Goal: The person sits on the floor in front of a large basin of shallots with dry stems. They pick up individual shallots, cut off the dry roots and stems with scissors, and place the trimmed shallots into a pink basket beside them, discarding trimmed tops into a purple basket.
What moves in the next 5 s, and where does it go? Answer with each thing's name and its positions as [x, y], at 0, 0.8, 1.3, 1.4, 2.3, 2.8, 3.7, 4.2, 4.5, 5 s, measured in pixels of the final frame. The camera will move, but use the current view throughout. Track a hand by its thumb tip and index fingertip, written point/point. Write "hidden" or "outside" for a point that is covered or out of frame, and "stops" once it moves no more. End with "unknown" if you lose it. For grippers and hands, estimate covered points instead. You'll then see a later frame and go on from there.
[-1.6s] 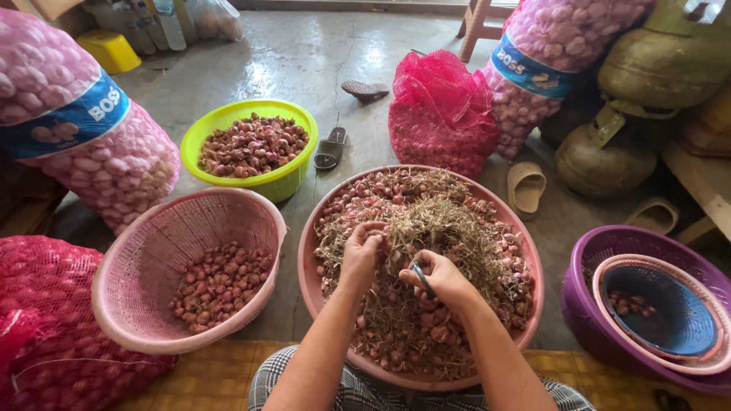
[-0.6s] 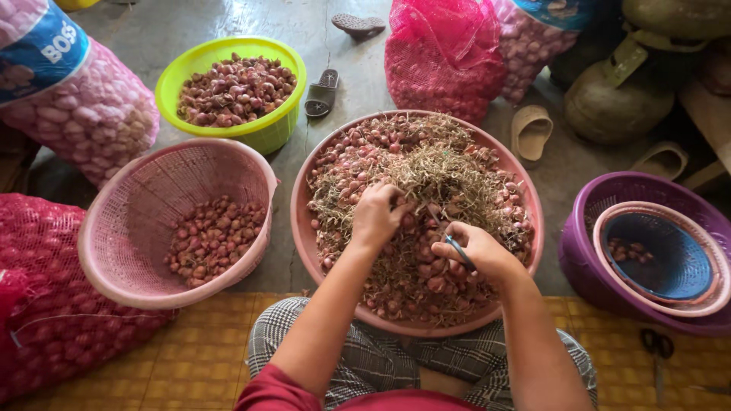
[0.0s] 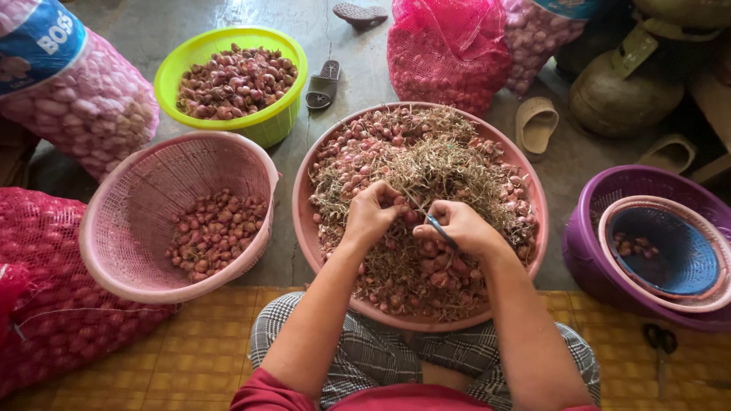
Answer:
blue-handled scissors: [431, 220] [433, 237] [462, 220] [461, 226] [436, 230] [450, 239] [480, 237] [432, 218] [449, 218] [487, 243]
left hand: [401, 205]/[396, 198] [410, 223]/[400, 218] [420, 204]/[409, 201] [426, 207]/[411, 201] [401, 205]/[402, 198] [331, 178]/[345, 179] [425, 183]/[416, 179] [407, 197]/[405, 194] [398, 190]/[400, 187] [440, 208]/[426, 201]
right hand: [417, 232]/[427, 228] [420, 256]/[430, 250] [447, 231]/[450, 226] [449, 238]/[454, 233] [427, 243]/[432, 239] [443, 254]/[442, 248] [469, 247]/[470, 246] [417, 227]/[426, 230] [434, 231]/[440, 225] [476, 255]/[475, 254]

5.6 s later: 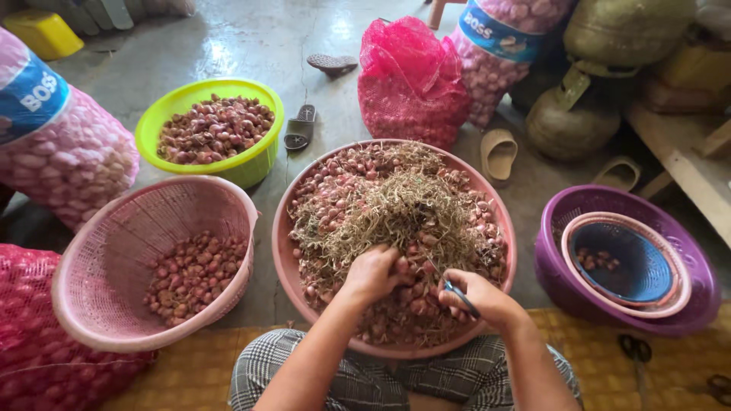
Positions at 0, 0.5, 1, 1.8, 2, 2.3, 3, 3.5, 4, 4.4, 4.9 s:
blue-handled scissors: [451, 288] [431, 289] [463, 276] [476, 287] [471, 300] [455, 304] [444, 289] [478, 295] [475, 313] stops
left hand: [405, 271]/[396, 258] [406, 268]/[411, 280] [427, 247]/[422, 243] [417, 267]/[414, 251] [416, 263]/[408, 249] [411, 263]/[400, 258] [420, 266]/[417, 263] [292, 246]/[285, 231] [438, 278]/[428, 269] [436, 281]/[429, 274] [410, 280]/[413, 276]
right hand: [439, 297]/[442, 296] [423, 295]/[423, 299] [463, 287]/[452, 286] [463, 299]/[466, 295] [462, 313]/[461, 307] [444, 313]/[443, 313] [436, 299]/[437, 299] [473, 307]/[467, 303] [468, 325]/[468, 326] [460, 322]/[463, 326] [465, 324]/[459, 318]

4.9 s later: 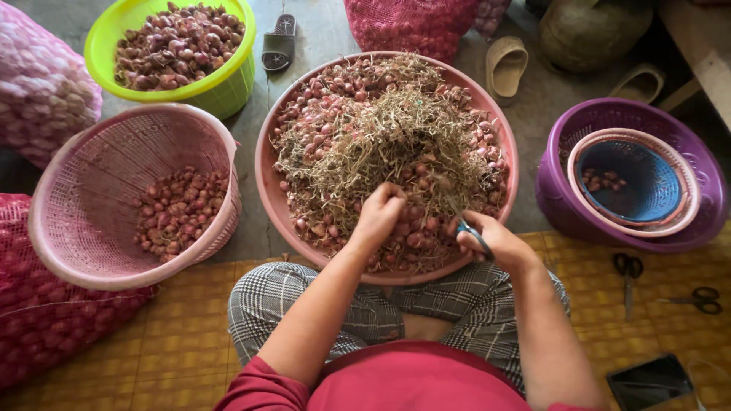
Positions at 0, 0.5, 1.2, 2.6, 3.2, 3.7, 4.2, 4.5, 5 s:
blue-handled scissors: [464, 226] [441, 243] [434, 243] [414, 243] [435, 253] [425, 262] [414, 260] [431, 247] [391, 178]
left hand: [404, 198]/[407, 194] [408, 220]/[400, 215] [397, 202]/[390, 185] [390, 229]/[387, 219] [387, 216]/[383, 203] [377, 223]/[376, 225] [381, 236]/[382, 229] [205, 152]/[185, 150] [407, 175]/[411, 172]
right hand: [458, 238]/[452, 234] [429, 249]/[432, 252] [422, 249]/[425, 249] [403, 255]/[402, 248] [422, 264]/[428, 263] [416, 272]/[422, 275] [399, 273]/[400, 258] [411, 259]/[424, 239] [395, 215]/[406, 180]

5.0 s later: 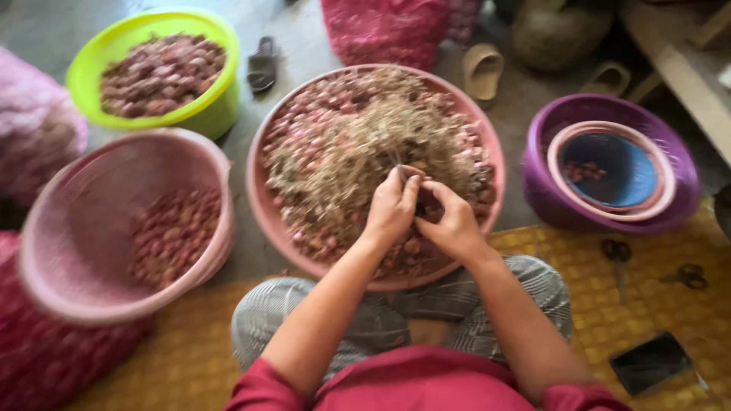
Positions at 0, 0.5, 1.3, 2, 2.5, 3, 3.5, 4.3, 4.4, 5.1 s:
blue-handled scissors: [403, 179] [560, 184] [583, 170] [575, 160] [549, 172] [488, 223] [503, 261] [445, 122] [443, 117] [468, 162]
purple plastic basket: [612, 163] [612, 163] [612, 163] [608, 138] [553, 117] stops
nested pink and blue baskets: [611, 170] [629, 155] outside [691, 287] stops
tangled bunch of shallots with dry stems: [392, 144] [392, 144] [392, 144] [392, 144] [392, 144] [392, 144] [383, 172] [392, 146] [386, 144] [382, 143]
left hand: [418, 176]/[421, 172] [579, 165]/[580, 166] [599, 162]/[602, 165] [589, 158]/[590, 161] [562, 161]/[566, 164] [491, 215]/[500, 217] [398, 202]/[389, 167] [346, 115]/[353, 107] [343, 111]/[348, 110] [372, 163]/[372, 144]
right hand: [410, 214]/[418, 180] [675, 163]/[723, 153] outside [648, 171]/[709, 175] [565, 210]/[599, 193] [486, 247]/[487, 217] [485, 279]/[489, 260] [419, 145]/[427, 114] [416, 136]/[423, 114] [434, 176]/[459, 157]

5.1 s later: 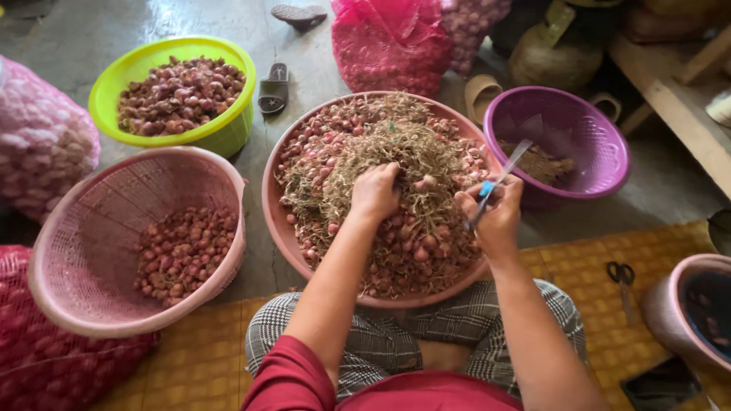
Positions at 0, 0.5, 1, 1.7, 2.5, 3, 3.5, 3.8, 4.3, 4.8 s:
blue-handled scissors: [492, 184] [414, 222] [456, 224] [446, 221] [443, 222] [452, 203] [448, 161] [456, 164] [457, 171] [444, 215]
left hand: [396, 184]/[396, 166] [395, 204]/[388, 198] [389, 194]/[396, 189] [401, 187]/[397, 175] [388, 182]/[383, 178] [387, 179]/[386, 176] [418, 160]/[407, 158] [408, 159]/[401, 153] [415, 181]/[408, 174] [406, 171]/[402, 168]
right hand: [460, 197]/[483, 179] [400, 232]/[409, 236] [445, 237]/[446, 229] [434, 230]/[443, 232] [432, 231]/[437, 232] [440, 191]/[440, 197] [434, 171]/[449, 153] [438, 174]/[453, 156] [438, 181]/[455, 161] [428, 223]/[439, 225]

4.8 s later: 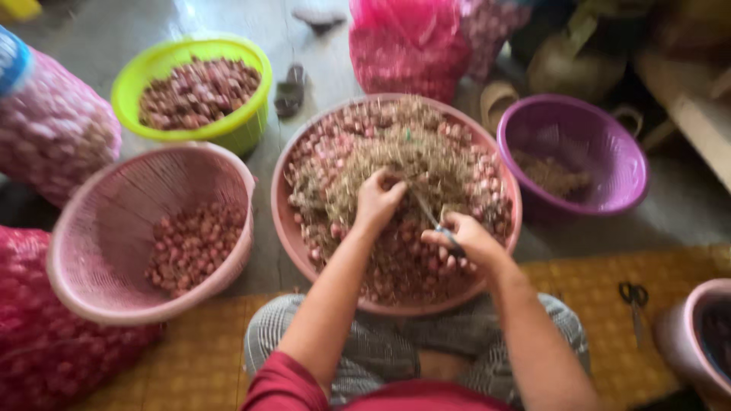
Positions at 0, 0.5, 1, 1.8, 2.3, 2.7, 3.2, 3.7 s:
blue-handled scissors: [441, 229] [429, 211] [454, 224] [465, 269] [458, 276] [433, 253] [464, 254] [464, 284]
left hand: [406, 183]/[402, 179] [407, 185]/[404, 183] [405, 200]/[400, 206] [406, 237]/[399, 229] [401, 242]/[392, 236] [396, 239]/[392, 234] [388, 235]/[378, 225] [401, 266]/[391, 254]
right hand: [424, 236]/[436, 239] [413, 216]/[422, 218] [443, 236]/[446, 229] [451, 282]/[460, 270] [444, 292]/[448, 279] [420, 267]/[426, 255] [448, 269]/[454, 252] [455, 303]/[456, 287]

